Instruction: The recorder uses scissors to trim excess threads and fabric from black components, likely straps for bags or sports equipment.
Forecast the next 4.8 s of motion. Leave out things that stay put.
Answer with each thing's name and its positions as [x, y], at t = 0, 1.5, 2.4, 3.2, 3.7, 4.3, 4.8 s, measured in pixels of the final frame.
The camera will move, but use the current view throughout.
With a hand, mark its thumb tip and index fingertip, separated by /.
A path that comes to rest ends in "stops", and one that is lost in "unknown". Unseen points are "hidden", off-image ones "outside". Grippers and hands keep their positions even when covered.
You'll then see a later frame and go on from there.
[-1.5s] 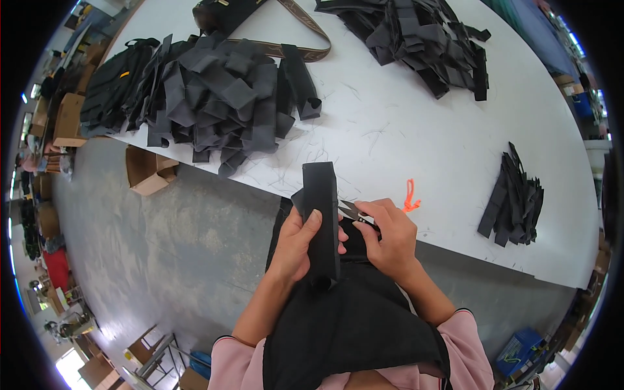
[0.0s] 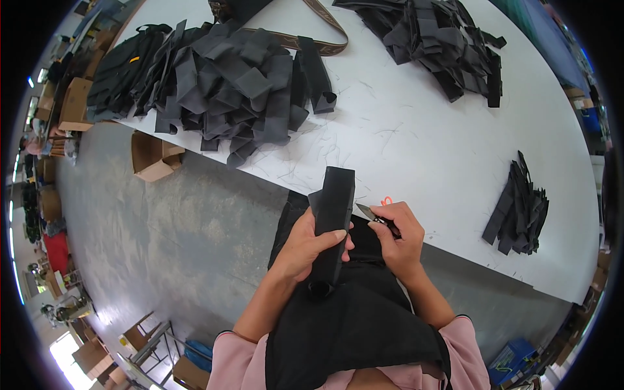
black fabric strap: [332, 226] [349, 230] [350, 236] [354, 201] [364, 212] [353, 240] [353, 240]
black thread snips with orange loop: [377, 219] [397, 191] [391, 201] [385, 202] [387, 207] [399, 203] [404, 200]
left hand: [345, 233]/[344, 216] [352, 206]/[369, 186] [360, 224]/[372, 206] [360, 217]/[364, 189] [364, 217]/[365, 192] [359, 219]/[371, 202] [359, 220]/[372, 205]
right hand: [372, 224]/[374, 210] [398, 197]/[392, 179] [379, 213]/[376, 199] [382, 211]/[385, 201] [380, 213]/[386, 198] [404, 209]/[402, 191] [406, 210]/[400, 192]

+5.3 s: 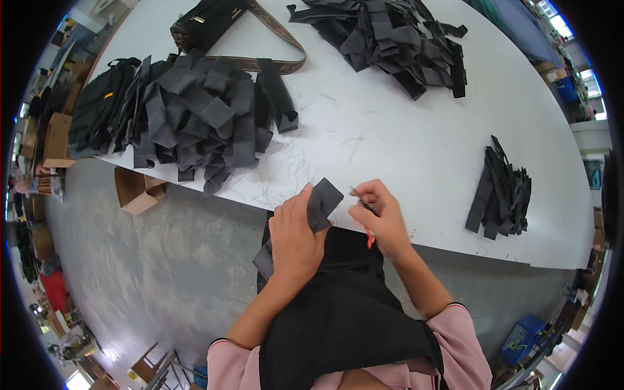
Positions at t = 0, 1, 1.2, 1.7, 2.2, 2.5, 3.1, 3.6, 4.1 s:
black fabric strap: [318, 211] [311, 232] [312, 233] [313, 234] [314, 234] [315, 230] [319, 231] [313, 236] [305, 234]
black thread snips with orange loop: [364, 203] [344, 221] [342, 224] [340, 228] [325, 230] [327, 230] [344, 223] [336, 246] [340, 225]
left hand: [328, 226]/[310, 184] [319, 226]/[321, 220] [321, 229]/[322, 222] [324, 232]/[323, 223] [321, 235]/[316, 218] [321, 236]/[309, 213] [326, 235]/[317, 215] [319, 236]/[314, 230] [309, 239]/[312, 221]
right hand: [348, 207]/[352, 202] [345, 226]/[345, 212] [343, 229]/[343, 215] [339, 232]/[340, 218] [328, 235]/[327, 218] [335, 237]/[333, 222] [336, 230]/[341, 215] [326, 249]/[327, 244] [330, 233]/[328, 216]

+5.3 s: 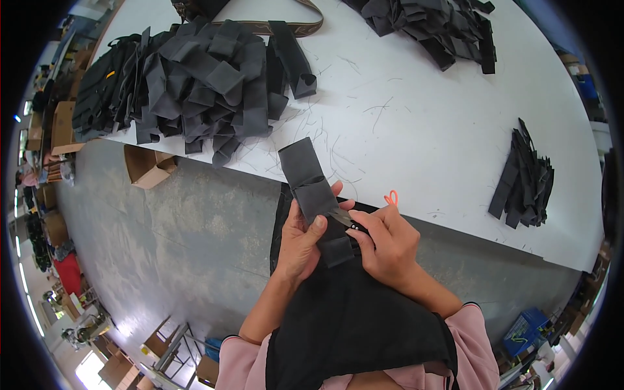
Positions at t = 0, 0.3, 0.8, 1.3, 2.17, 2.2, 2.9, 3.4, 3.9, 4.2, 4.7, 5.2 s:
black fabric strap: [316, 202] [319, 204] [330, 223] [334, 231] [329, 221] [329, 220] [332, 222] [322, 216] [328, 216] [329, 215] [334, 214] [337, 218]
black thread snips with orange loop: [350, 223] [358, 223] [348, 223] [349, 228] [348, 236] [348, 236] [349, 234] [365, 235] [366, 205] [371, 206] [352, 206] [353, 206]
left hand: [327, 216]/[322, 183] [327, 215]/[324, 186] [334, 227]/[337, 208] [338, 237]/[345, 217] [338, 243]/[336, 204] [338, 242]/[336, 204] [337, 237]/[339, 214] [327, 217]/[333, 206] [332, 220]/[337, 209] [333, 219]/[337, 204] [337, 224]/[326, 189] [341, 226]/[332, 192]
right hand: [355, 231]/[359, 214] [356, 229]/[358, 214] [354, 229]/[349, 214] [357, 234]/[350, 222] [355, 241]/[351, 228] [355, 241]/[351, 228] [357, 238]/[351, 225] [370, 241]/[366, 229] [372, 207]/[368, 195] [370, 210]/[372, 196] [361, 212]/[354, 196] [364, 213]/[356, 196]

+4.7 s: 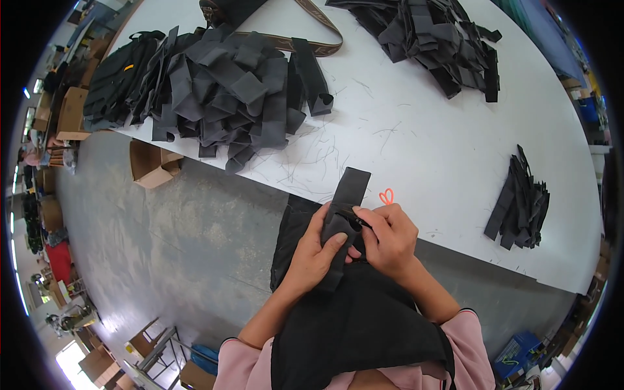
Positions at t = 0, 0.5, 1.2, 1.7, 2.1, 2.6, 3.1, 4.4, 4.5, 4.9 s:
black fabric strap: [340, 227] [343, 231] [345, 230] [330, 214] [308, 181] [310, 183] [313, 185] [325, 187] [327, 187] [318, 181]
black thread snips with orange loop: [359, 220] [360, 220] [360, 219] [376, 193] [357, 252] [353, 249] [355, 250] [348, 255] [345, 254] [354, 260]
left hand: [344, 236]/[335, 203] [347, 238]/[340, 206] [351, 237]/[344, 208] [330, 205]/[341, 199] [302, 173]/[315, 171] [305, 169]/[317, 170] [306, 170]/[319, 171] [318, 171]/[331, 173] [319, 171]/[333, 172] [311, 169]/[326, 171]
right hand: [366, 226]/[361, 210] [368, 227]/[363, 210] [371, 227]/[364, 210] [371, 201]/[373, 188] [359, 258]/[358, 245] [357, 256]/[355, 242] [358, 255]/[356, 244] [354, 260]/[347, 248] [355, 263]/[347, 250] [353, 257]/[343, 249]

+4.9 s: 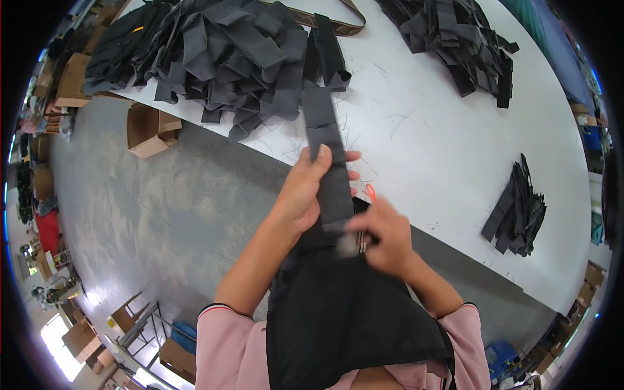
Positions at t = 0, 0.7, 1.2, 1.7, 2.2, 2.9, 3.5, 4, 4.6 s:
black fabric strap: [328, 156] [332, 160] [339, 160] [340, 165] [339, 167] [351, 210] [328, 232] [331, 236] [334, 236]
black thread snips with orange loop: [359, 242] [372, 220] [376, 219] [358, 223] [358, 222] [399, 162] [378, 213] [379, 220] [368, 215]
left hand: [323, 142]/[336, 146] [330, 142]/[333, 145] [339, 148]/[340, 149] [339, 151]/[340, 150] [335, 151]/[342, 154] [352, 223]/[346, 199] [337, 215]/[335, 200] [339, 220]/[342, 198] [345, 223]/[348, 205]
right hand: [357, 239]/[349, 229] [374, 231]/[377, 210] [377, 227]/[380, 212] [362, 231]/[367, 218] [361, 227]/[366, 216] [381, 163]/[378, 170] [369, 216]/[378, 197] [375, 227]/[378, 212] [366, 224]/[367, 207]

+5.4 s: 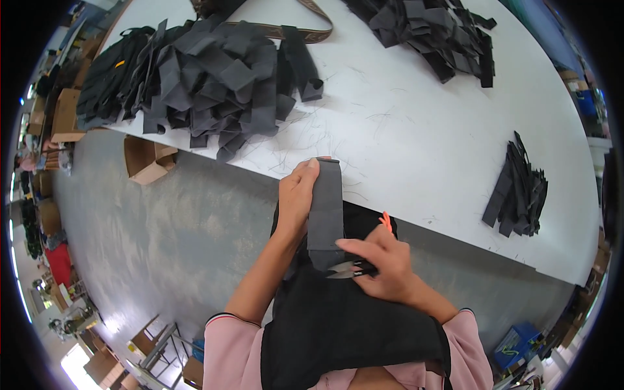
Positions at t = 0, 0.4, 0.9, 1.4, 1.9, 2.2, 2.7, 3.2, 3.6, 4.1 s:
black fabric strap: [326, 212] [327, 201] [331, 194] [328, 207] [330, 209] [331, 210] [330, 207] [331, 208] [332, 207] [337, 214]
black thread snips with orange loop: [353, 269] [369, 211] [359, 187] [363, 212] [365, 216] [373, 216] [353, 215] [351, 217] [359, 216] [376, 197]
left hand: [315, 161]/[331, 169] [327, 205]/[314, 179] [331, 207]/[331, 202] [329, 210]/[328, 208] [330, 215]/[328, 213] [332, 215]/[329, 214] [335, 216]/[330, 216] [335, 217]/[331, 216] [337, 215]/[333, 217] [334, 209]/[333, 218]
right hand: [354, 257]/[347, 238] [353, 216]/[354, 210] [341, 204]/[344, 196] [362, 219]/[365, 202] [366, 223]/[368, 207] [368, 220]/[372, 205] [358, 224]/[356, 205] [353, 224]/[354, 206] [361, 221]/[363, 203] [360, 190]/[362, 190]

